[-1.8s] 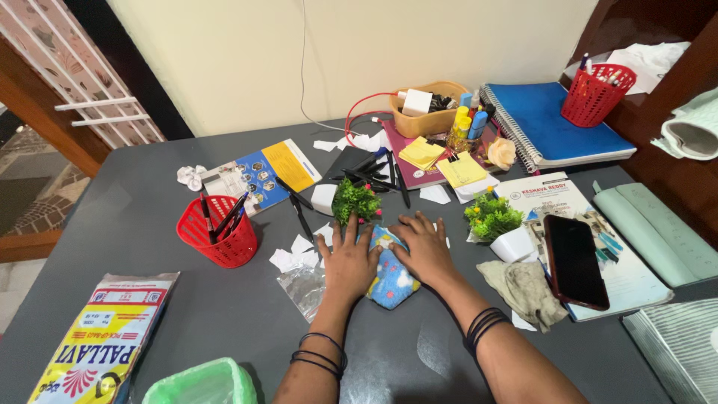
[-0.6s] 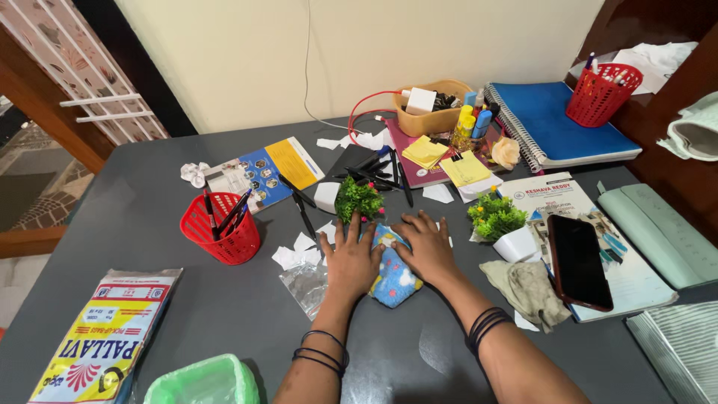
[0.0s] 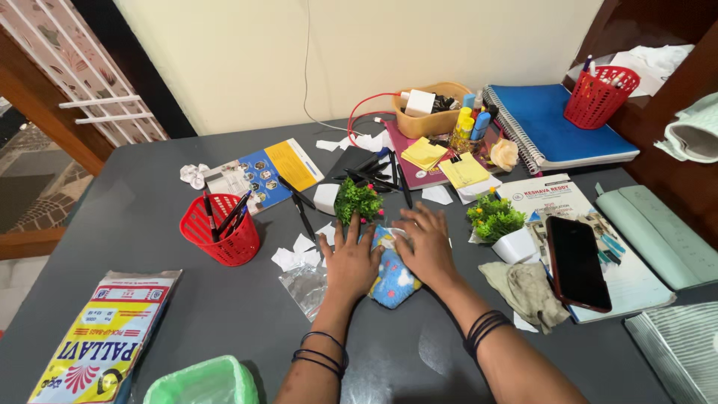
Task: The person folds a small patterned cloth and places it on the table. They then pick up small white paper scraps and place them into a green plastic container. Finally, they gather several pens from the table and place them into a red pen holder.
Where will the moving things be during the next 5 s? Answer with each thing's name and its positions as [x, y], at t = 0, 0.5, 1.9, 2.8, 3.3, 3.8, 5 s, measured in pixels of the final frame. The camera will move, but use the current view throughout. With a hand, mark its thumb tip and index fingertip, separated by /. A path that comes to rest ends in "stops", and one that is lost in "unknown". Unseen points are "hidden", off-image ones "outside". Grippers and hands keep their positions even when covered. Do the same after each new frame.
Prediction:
blue patterned cloth: [393, 273] [391, 270] [389, 281] [399, 256] [397, 257] [352, 238] [349, 242]
left hand: [381, 248]/[372, 225] [370, 247]/[352, 242] [373, 266]/[365, 250] [379, 254]/[372, 223] [390, 249]/[396, 220] [314, 210]/[306, 204] [294, 210]/[294, 199]
right hand: [395, 237]/[396, 225] [409, 238]/[418, 240] [399, 253]/[396, 244] [414, 227]/[424, 220] [395, 244]/[399, 233] [383, 262]/[398, 246] [404, 258]/[392, 243]

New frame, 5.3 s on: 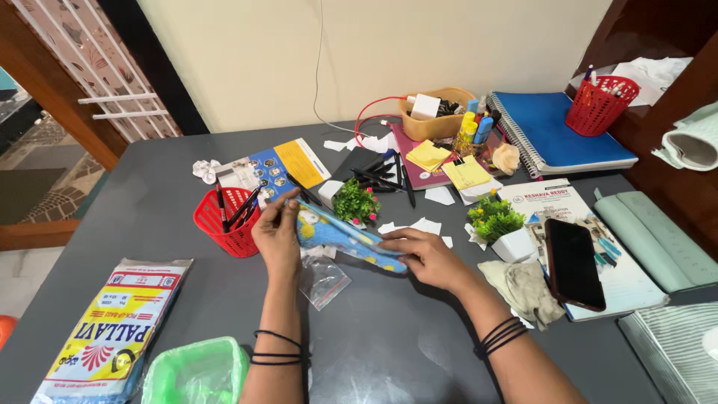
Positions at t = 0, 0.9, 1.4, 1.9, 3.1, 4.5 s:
blue patterned cloth: [348, 239] [366, 257] [341, 237] [382, 252] [398, 244] [406, 217]
left hand: [296, 203]/[295, 193] [304, 229]/[302, 219] [298, 215]/[299, 212] [366, 231]/[374, 217] [367, 218]/[363, 206] [404, 240]/[392, 233]
right hand: [403, 260]/[380, 245] [427, 261]/[425, 253] [430, 236]/[428, 208] [379, 270]/[393, 248] [405, 236]/[401, 220] [405, 226]/[396, 222]

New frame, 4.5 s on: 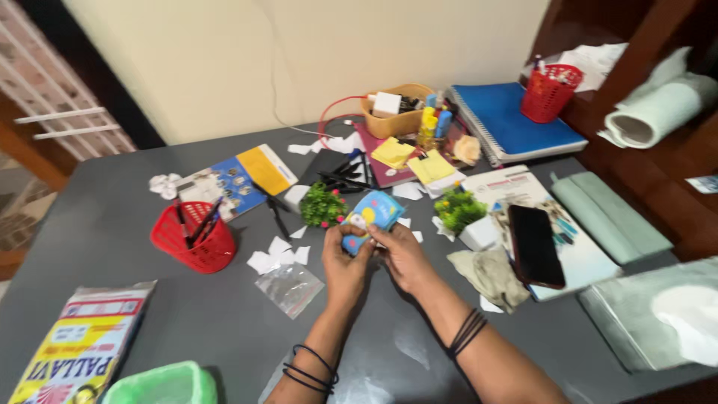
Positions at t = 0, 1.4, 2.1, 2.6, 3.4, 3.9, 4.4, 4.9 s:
blue patterned cloth: [371, 219] outside hidden hidden hidden hidden hidden hidden
green plastic container: [163, 391] hidden outside [160, 371] [262, 297] [269, 292] stops
left hand: [374, 241]/[361, 235] [386, 266]/[392, 259] [347, 255]/[346, 250] [323, 261]/[293, 245] [235, 258]/[245, 243] [278, 262]/[276, 262] [371, 269]/[357, 258] [337, 267]/[330, 254]
right hand: [375, 227]/[366, 223] [474, 276]/[478, 265] outside [220, 380]/[206, 374] [293, 310]/[288, 292] [403, 264]/[402, 256] [402, 255]/[395, 248] [332, 250]/[319, 245]

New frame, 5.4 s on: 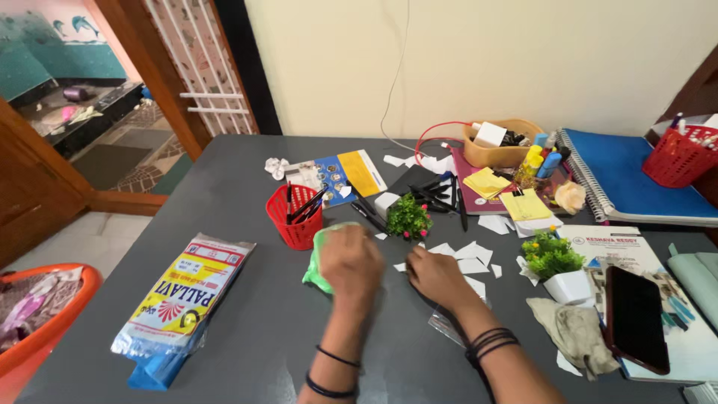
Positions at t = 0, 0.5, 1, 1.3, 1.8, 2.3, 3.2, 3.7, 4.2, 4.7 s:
green plastic container: [326, 258] [367, 263] [380, 268] [384, 269] [384, 267] [385, 269] stops
white paper scrap: hidden hidden hidden hidden hidden hidden [429, 235] [386, 274] stops
left hand: [363, 237]/[363, 236] [346, 251]/[344, 231] [354, 254]/[356, 234] [361, 253]/[362, 235] [363, 250]/[361, 234] [366, 251]/[361, 235] [371, 250]/[363, 235] [365, 249]/[365, 235] stops
right hand: [409, 269]/[413, 265] [389, 265]/[386, 254] [440, 255]/[443, 252] [425, 255]/[429, 250] [414, 239]/[416, 237] [426, 280]/[436, 266] [436, 234]/[442, 235] [442, 249]/[444, 248] [437, 259]/[442, 259] [441, 245]/[447, 245]

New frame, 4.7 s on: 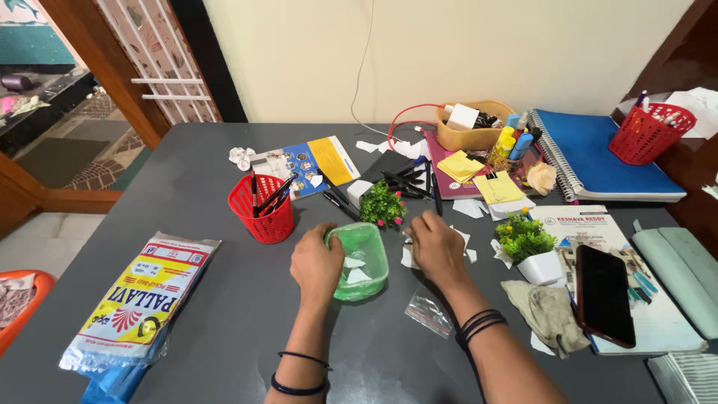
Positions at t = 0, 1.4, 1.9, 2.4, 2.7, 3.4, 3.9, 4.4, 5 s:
white paper scrap: hidden [430, 234] [382, 235] [394, 232] [358, 256] hidden hidden hidden hidden
right hand: [409, 230]/[415, 230] [429, 236]/[431, 232] [390, 231]/[389, 230] [400, 227]/[398, 225] [369, 259]/[365, 251] [477, 266]/[474, 246] [469, 232]/[470, 228] [477, 242]/[476, 240] [477, 240]/[474, 235]

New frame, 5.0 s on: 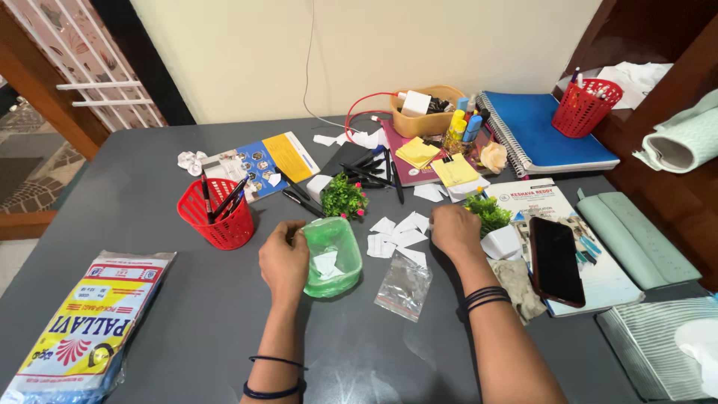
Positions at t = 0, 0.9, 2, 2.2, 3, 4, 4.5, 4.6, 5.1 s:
green plastic container: [330, 257] [330, 256] [330, 258] [327, 258] [315, 245] [322, 246] stops
white paper scrap: hidden hidden [355, 224] [328, 257] [316, 248] [316, 248] [316, 248] [316, 248] hidden
white paper scrap: hidden hidden hidden hidden [381, 225] [378, 216] [385, 212] [379, 220] [320, 251]
left hand: [298, 231]/[299, 223] [300, 231]/[299, 224] [298, 232]/[299, 224] [299, 231]/[299, 223] [278, 230]/[278, 224] [285, 231]/[284, 224] stops
right hand: [439, 223]/[436, 219] [376, 220]/[376, 215] [359, 219]/[367, 203] [326, 253]/[335, 243] [384, 236]/[384, 230] [380, 244]/[380, 238] [397, 206]/[402, 202] [384, 200]/[388, 203] [365, 215]/[361, 211]

